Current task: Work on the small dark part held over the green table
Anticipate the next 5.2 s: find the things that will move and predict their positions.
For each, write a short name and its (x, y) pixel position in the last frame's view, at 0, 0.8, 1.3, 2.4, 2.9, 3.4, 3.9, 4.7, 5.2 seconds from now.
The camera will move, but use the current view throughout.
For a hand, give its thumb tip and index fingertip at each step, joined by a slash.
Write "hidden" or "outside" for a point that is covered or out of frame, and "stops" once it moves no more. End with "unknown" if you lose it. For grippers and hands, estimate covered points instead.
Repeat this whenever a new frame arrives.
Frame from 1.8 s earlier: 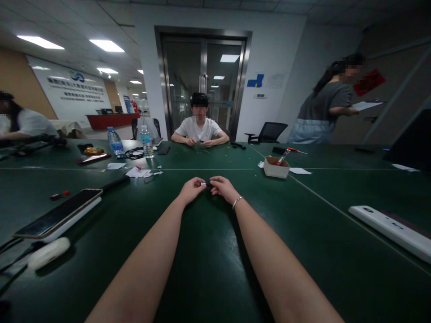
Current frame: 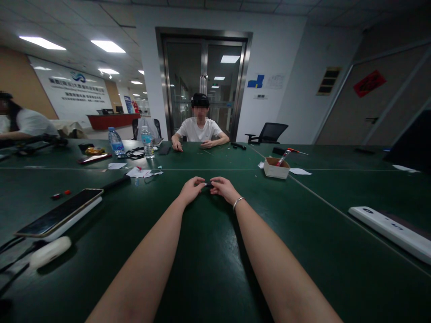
left hand: (204, 184)/(204, 182) (203, 181)/(203, 182) (203, 184)/(203, 183) (203, 183)/(203, 181) (204, 183)/(204, 184) (204, 183)/(203, 188) stops

